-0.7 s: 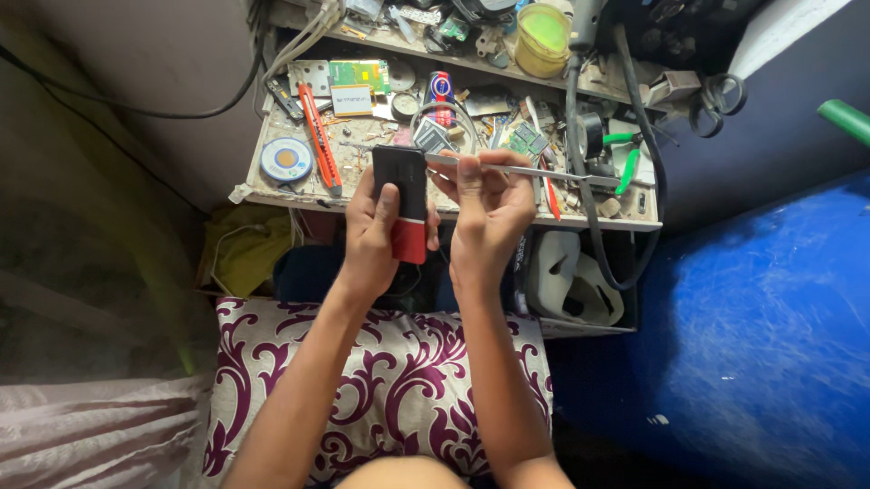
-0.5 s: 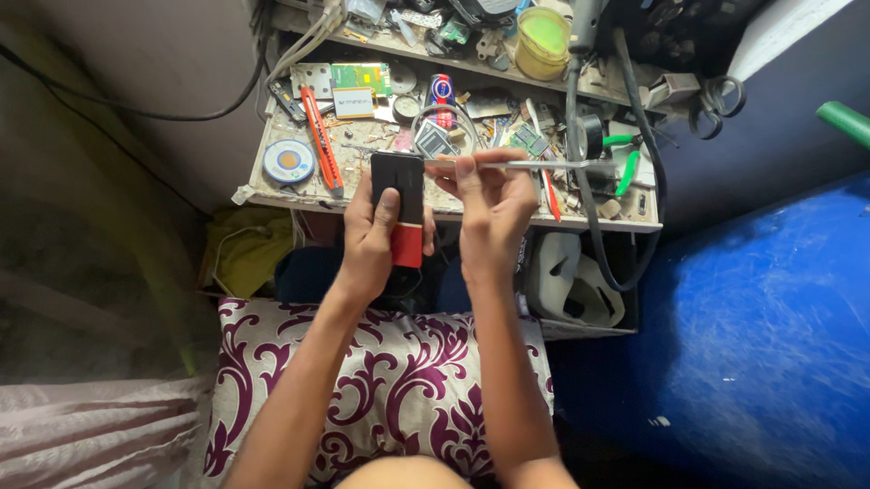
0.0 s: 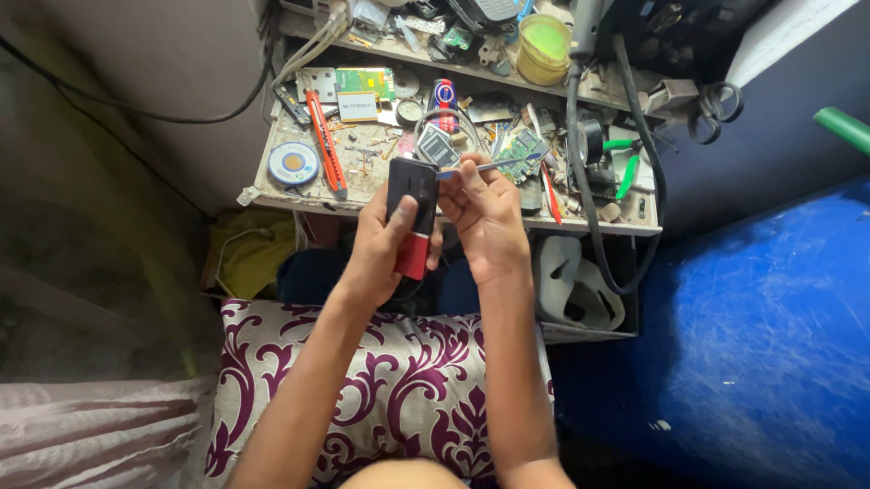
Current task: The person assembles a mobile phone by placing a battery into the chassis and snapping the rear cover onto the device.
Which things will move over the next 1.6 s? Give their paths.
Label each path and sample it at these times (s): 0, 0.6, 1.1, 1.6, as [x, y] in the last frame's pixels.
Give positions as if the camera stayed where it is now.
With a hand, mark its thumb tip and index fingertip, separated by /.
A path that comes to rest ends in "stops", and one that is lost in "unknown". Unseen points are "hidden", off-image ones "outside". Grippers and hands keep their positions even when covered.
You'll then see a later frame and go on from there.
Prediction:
black and red mobile phone: [412, 216] [411, 207] [402, 200] [407, 218]
thin metal pry tool: [492, 164] [504, 168] [507, 161] [527, 195]
left hand: [410, 196]/[431, 186] [433, 217]/[391, 139] [423, 199]/[378, 135] [427, 223]/[382, 150]
right hand: [472, 166]/[466, 160] [487, 166]/[480, 160] [482, 163]/[473, 160] [471, 180]/[474, 179]

